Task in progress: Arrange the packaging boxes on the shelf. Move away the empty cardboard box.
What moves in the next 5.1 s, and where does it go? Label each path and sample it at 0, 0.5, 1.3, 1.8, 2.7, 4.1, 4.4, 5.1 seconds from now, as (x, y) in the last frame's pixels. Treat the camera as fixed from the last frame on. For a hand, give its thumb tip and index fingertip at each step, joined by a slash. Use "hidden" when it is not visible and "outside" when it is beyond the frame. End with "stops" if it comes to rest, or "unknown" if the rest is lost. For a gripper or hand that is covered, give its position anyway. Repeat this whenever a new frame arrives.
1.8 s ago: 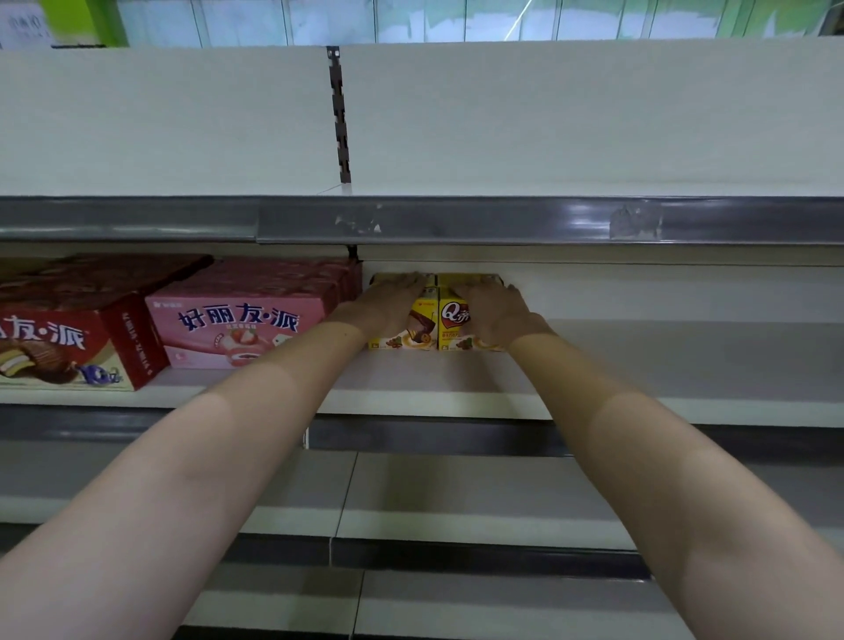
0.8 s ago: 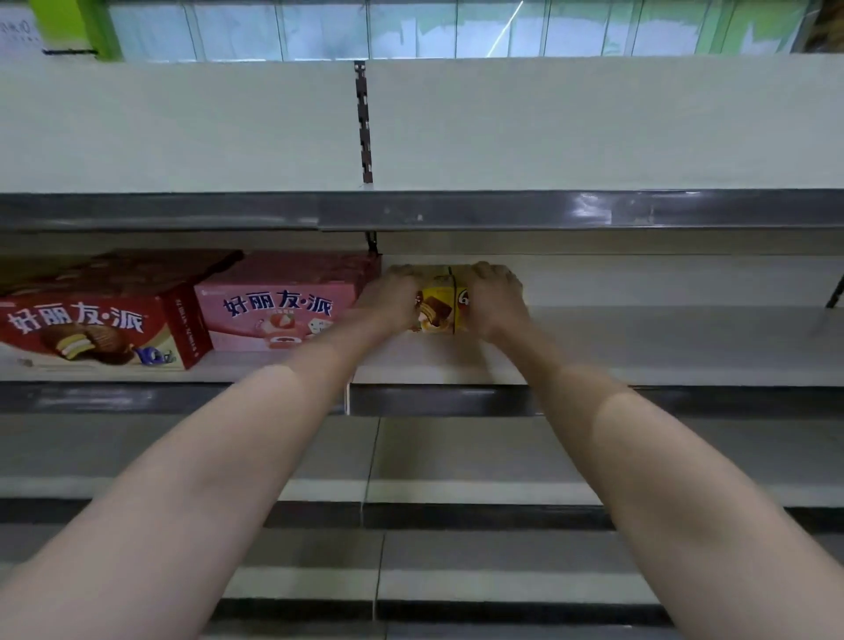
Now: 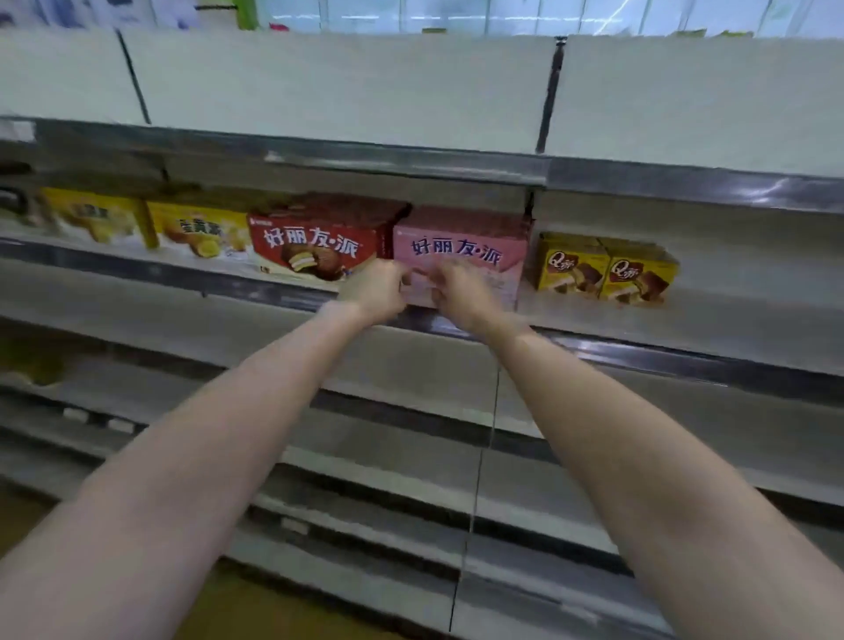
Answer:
left hand: (402, 290)/(412, 283) (236, 314)/(240, 308) (84, 268)/(86, 265) outside outside outside outside outside
right hand: (438, 291)/(428, 280) (272, 302)/(261, 297) (132, 263)/(120, 262) (41, 226)/(35, 223) outside outside outside outside

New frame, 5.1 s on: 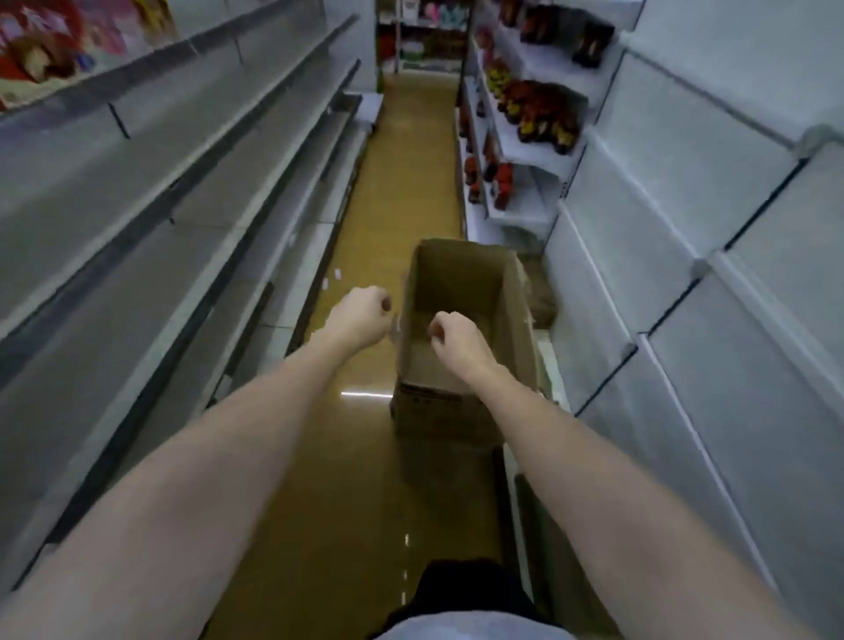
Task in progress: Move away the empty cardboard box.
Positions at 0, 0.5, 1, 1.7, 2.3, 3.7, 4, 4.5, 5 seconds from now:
empty open cardboard box: (464, 337) (464, 337) (464, 337) (457, 316) (501, 378) outside outside outside hidden
left hand: (387, 314)/(391, 313) (442, 303)/(435, 290) (453, 307)/(439, 292) (432, 287)/(428, 285) (500, 328)/(497, 319) outside outside outside unknown
right hand: (434, 336)/(432, 334) (501, 310)/(504, 304) (504, 307)/(511, 304) (489, 311)/(504, 316) (542, 403)/(541, 422) outside outside outside unknown

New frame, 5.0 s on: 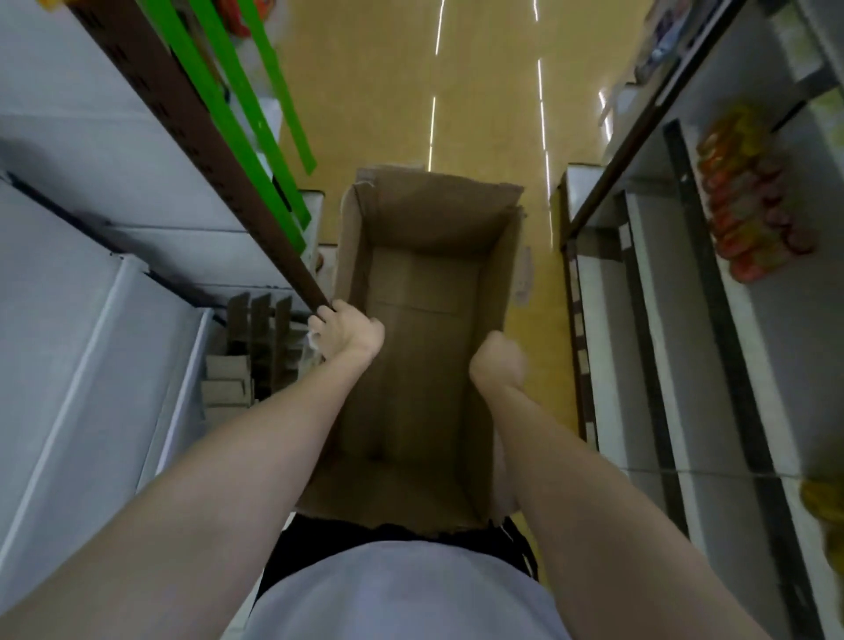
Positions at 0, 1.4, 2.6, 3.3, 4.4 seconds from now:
empty open cardboard box: (419, 350) (405, 76) outside outside outside
left hand: (369, 320)/(334, 307) (366, 70)/(347, 64) outside outside outside
right hand: (493, 355)/(487, 355) (459, 58)/(455, 63) outside outside outside

